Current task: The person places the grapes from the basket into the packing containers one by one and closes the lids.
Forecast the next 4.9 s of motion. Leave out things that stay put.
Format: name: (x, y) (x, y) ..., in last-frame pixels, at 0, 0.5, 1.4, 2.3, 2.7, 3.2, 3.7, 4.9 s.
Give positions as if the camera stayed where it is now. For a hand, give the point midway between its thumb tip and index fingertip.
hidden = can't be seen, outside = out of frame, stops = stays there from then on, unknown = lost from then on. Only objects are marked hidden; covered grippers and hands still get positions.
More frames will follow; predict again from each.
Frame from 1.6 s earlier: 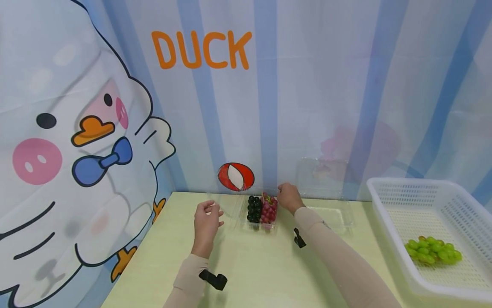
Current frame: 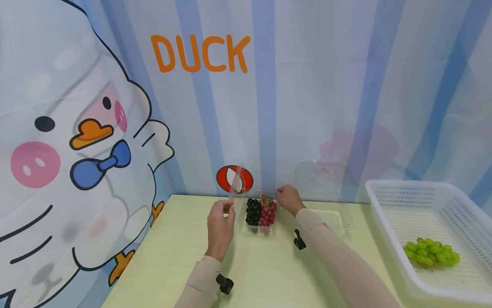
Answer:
left hand: (234, 202) (239, 206) (242, 211) (248, 215) (250, 218) (252, 221) stops

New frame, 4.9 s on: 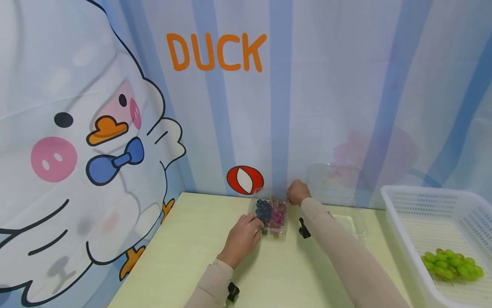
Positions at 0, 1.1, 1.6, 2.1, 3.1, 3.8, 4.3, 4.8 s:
left hand: (260, 224) (259, 222) (260, 223) (261, 218) (269, 213) stops
right hand: (284, 191) (287, 193) (286, 193) (287, 191) (287, 197) (285, 207) (282, 213) (277, 221)

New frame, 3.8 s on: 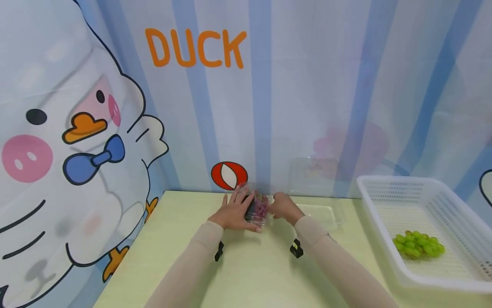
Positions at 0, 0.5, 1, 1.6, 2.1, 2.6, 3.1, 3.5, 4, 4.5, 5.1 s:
right hand: (269, 200) (267, 206) (262, 214) (260, 218) stops

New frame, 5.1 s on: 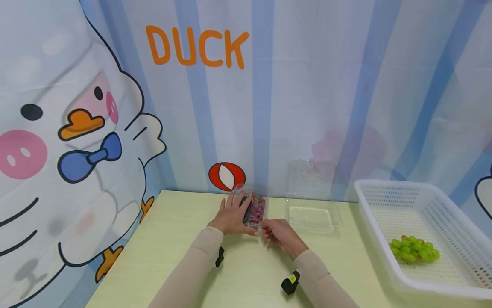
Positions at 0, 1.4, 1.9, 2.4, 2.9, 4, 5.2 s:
right hand: (259, 221) (259, 220) (259, 220) (258, 219) (258, 219) (260, 219) (272, 210)

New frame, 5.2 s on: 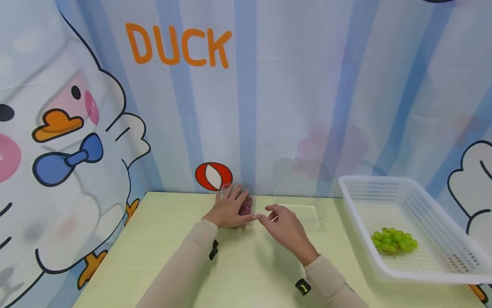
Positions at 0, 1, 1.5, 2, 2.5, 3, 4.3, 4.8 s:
right hand: (259, 207) (277, 204) (282, 204) (288, 204) (301, 204) (322, 203) unknown

